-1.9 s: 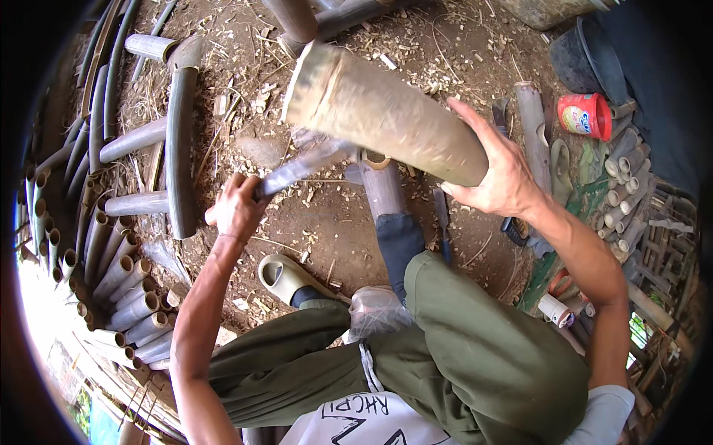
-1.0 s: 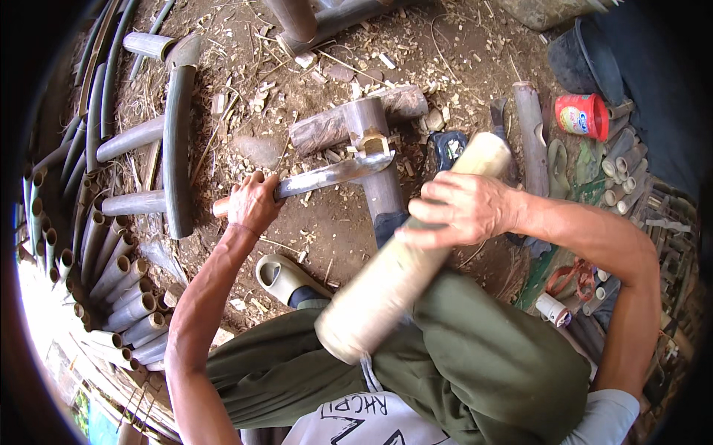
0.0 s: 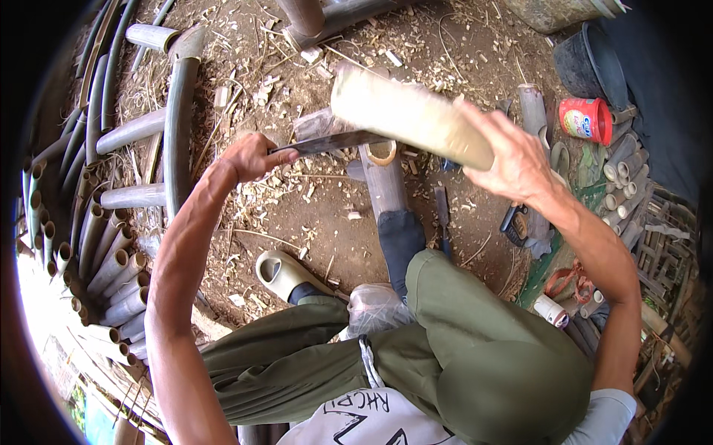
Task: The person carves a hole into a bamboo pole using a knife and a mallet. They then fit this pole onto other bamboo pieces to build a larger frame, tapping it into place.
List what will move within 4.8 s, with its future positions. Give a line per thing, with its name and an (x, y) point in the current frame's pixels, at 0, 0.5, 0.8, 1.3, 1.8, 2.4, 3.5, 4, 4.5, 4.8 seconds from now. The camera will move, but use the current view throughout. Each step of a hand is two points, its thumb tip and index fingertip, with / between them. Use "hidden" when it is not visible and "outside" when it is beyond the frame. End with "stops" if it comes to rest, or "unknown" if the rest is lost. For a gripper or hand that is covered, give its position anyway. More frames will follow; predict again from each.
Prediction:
thick pale bamboo mallet: (414, 118) (494, 188) (483, 249) stops
long straight knife with wooden handle: (312, 146) (299, 186) (212, 171) (205, 162) (214, 184) stops
curved carving knife with dark handle: (506, 123) (506, 123) (506, 123) (506, 123) (537, 159) (648, 138) (427, 65) (395, 117) (390, 53) (412, 115)
left hand: (300, 156)/(267, 168) (278, 195)/(261, 190) (227, 197)/(211, 200) (259, 139)/(241, 140) (342, 146)/(323, 149) (306, 201)/(306, 184) (411, 164)/(437, 159) (408, 178)/(408, 191) (366, 143)/(393, 141) (432, 247)/(415, 204)
right hand: (473, 164)/(471, 92) (487, 221)/(514, 173) (459, 290)/(477, 267) (465, 291)/(470, 268) (491, 150)/(509, 129) (616, 143)/(608, 141) (449, 186)/(437, 171) (410, 203)/(410, 179) (397, 152)/(402, 150) (406, 176)/(407, 182)

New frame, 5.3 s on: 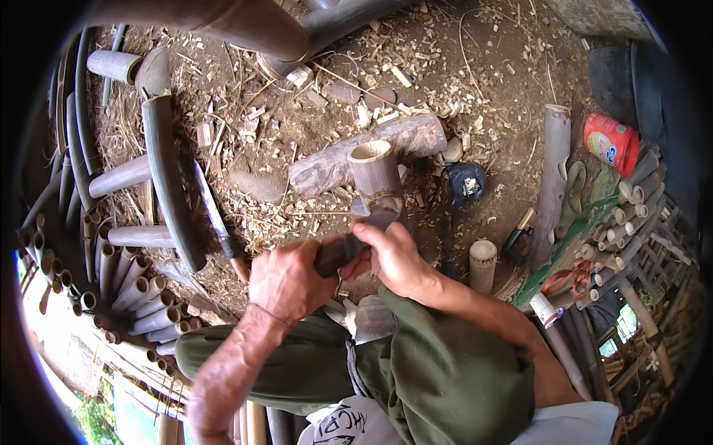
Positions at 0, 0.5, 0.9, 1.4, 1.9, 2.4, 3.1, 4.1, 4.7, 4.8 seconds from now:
curved carving knife with dark handle: (351, 245) (351, 253) (339, 234) (410, 249) (377, 266) (351, 245) (390, 269) (424, 218) (445, 195) (454, 220)
left hand: (332, 266)/(321, 254) (333, 280)/(321, 271) (350, 244)/(340, 251) (403, 287)/(388, 249) (361, 291)/(355, 270) (349, 265)/(337, 256) (392, 307)/(359, 291) (410, 206)/(422, 214) (395, 210)/(425, 198) (413, 220)/(440, 215)
right hand: (361, 222)/(342, 239) (351, 235)/(343, 248) (389, 214)/(368, 219) (397, 233)/(391, 243) (382, 246)/(375, 258) (349, 240)/(348, 238) (396, 259)/(379, 247) (427, 229)/(427, 220) (435, 227)/(442, 226) (446, 239)/(451, 229)

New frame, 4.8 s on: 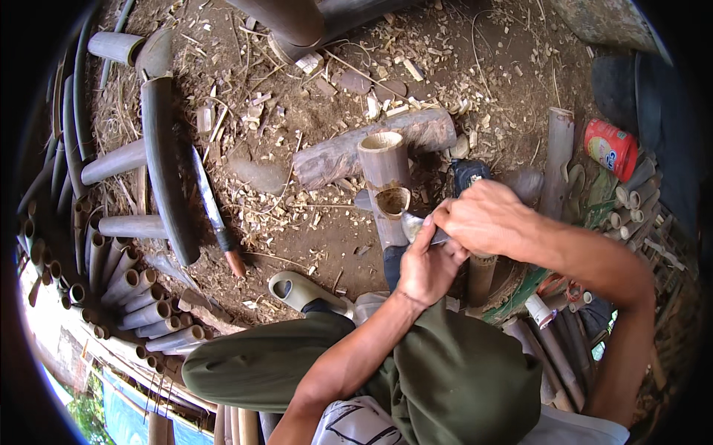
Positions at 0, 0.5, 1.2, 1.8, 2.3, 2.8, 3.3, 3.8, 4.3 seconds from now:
curved carving knife with dark handle: (462, 217) (387, 241) (395, 257) (393, 246) (433, 217) (432, 212) (359, 254) (386, 210) (343, 246)
left hand: (421, 215)/(447, 212) (390, 238)/(382, 239) (398, 238)/(406, 240) (396, 234)/(394, 243) (423, 204)/(438, 220) (406, 226)/(425, 223) (363, 286)/(349, 270) (352, 216)/(345, 218) (314, 256)/(316, 246)
right hand: (452, 236)/(458, 226) (378, 265)/(386, 237) (405, 284)/(402, 250) (390, 265)/(394, 241) (446, 228)/(437, 209) (426, 225)/(432, 216) (359, 238)/(357, 255) (407, 198)/(384, 202) (373, 235)/(357, 244)

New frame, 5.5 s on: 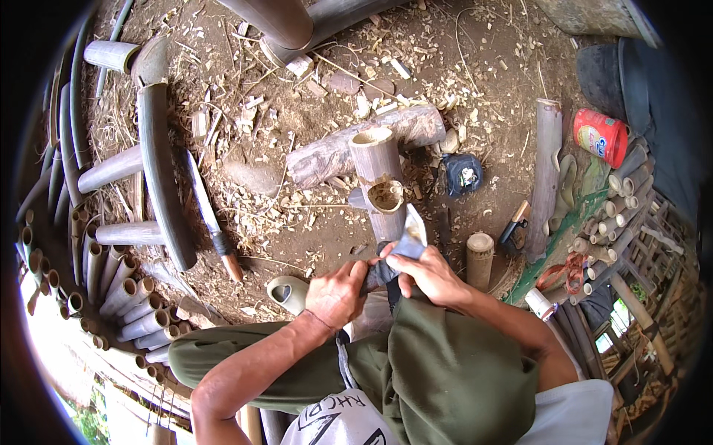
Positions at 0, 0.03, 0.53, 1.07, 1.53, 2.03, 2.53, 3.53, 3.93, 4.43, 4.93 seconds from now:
curved carving knife with dark handle: (385, 265) (387, 265) (383, 254) (355, 237) (354, 158) (432, 237) (429, 202) (393, 240) (429, 215) (417, 155) (452, 231)
left hand: (354, 286)/(352, 270) (351, 282)/(351, 267) (371, 283)/(366, 260) (352, 259)/(334, 251) (361, 176)/(350, 177) (439, 247)/(412, 249) (409, 188)/(424, 192) (393, 227)/(392, 246) (426, 206)/(428, 223) (383, 201)/(424, 197) (443, 279)/(430, 247)
right hand: (388, 253)/(380, 256) (390, 254)/(381, 257) (385, 236)/(380, 242) (349, 231)/(347, 229) (407, 183)/(383, 186) (433, 254)/(426, 222) (441, 211)/(438, 210) (390, 258)/(398, 246) (435, 230)/(431, 208) (411, 184)/(415, 178) (479, 248)/(484, 225)

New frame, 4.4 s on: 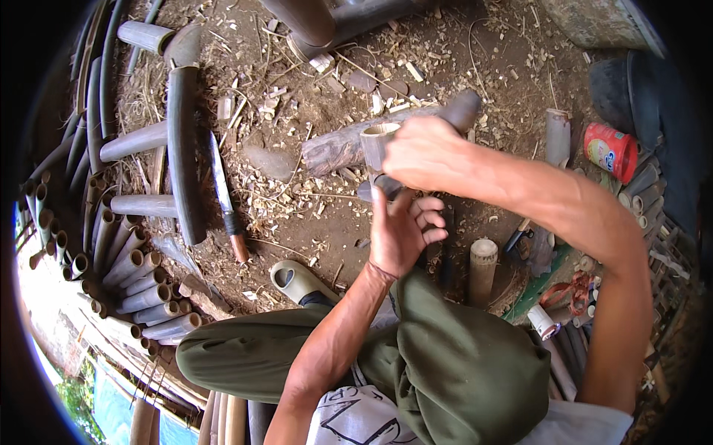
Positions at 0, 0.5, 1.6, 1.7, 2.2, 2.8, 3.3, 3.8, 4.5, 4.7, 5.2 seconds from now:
curved carving knife with dark handle: (421, 150) (450, 222) (469, 183) (471, 180) (441, 247) (429, 241) (421, 253) (416, 243) (437, 172) (431, 169) (505, 128)
short bamboo pole with carved holes: (380, 178) (380, 178) (394, 205) (393, 205) (393, 204) (393, 204) (393, 201) (393, 198) (395, 197) (395, 198) (392, 206)
left hand: (386, 191)/(427, 191) (439, 269)/(428, 238) (410, 203)/(387, 181) (410, 203)/(387, 179) (402, 210)/(388, 177) (415, 198)/(396, 179) (398, 214)/(387, 180) (402, 204)/(390, 182) (406, 183)/(388, 182) (403, 178)/(388, 184) (220, 175)/(200, 179)
right hand: (415, 177)/(418, 172) (476, 241)/(481, 217) (463, 173)/(470, 164) (469, 166)/(475, 159) (423, 263)/(426, 247) (417, 273)/(414, 266) (417, 287)/(409, 278) (414, 273)/(407, 266) (428, 161)/(435, 146) (422, 155)/(428, 142) (490, 118)/(490, 109)

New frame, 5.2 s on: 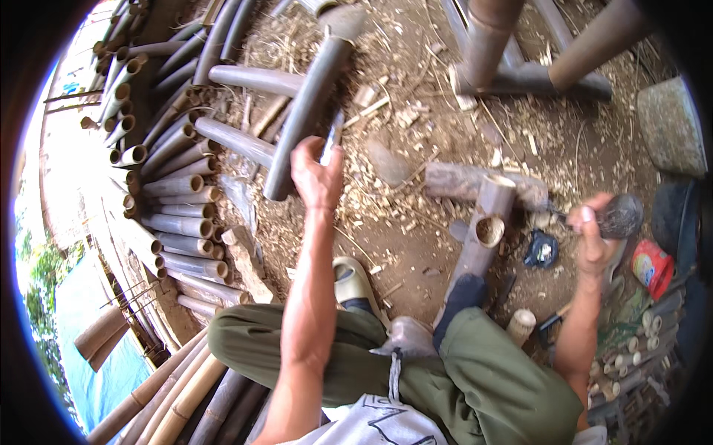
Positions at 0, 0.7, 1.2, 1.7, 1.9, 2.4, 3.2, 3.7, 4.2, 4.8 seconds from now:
curved carving knife with dark handle: (590, 217) (578, 215) hidden hidden hidden hidden hidden (575, 200) (588, 308) (531, 276)
bamboo frame piece with two crossbars: (305, 115) (301, 110) outside (656, 333) (663, 326) hidden (619, 269) (353, 192) (355, 119) (355, 119)
left hand: (339, 151)/(317, 145) (326, 131)/(287, 112) unknown
right hand: (583, 206)/(585, 199) (547, 247)/(571, 206) (432, 430)/(450, 399) (538, 346)/(576, 295) (574, 349)/(606, 313) unknown

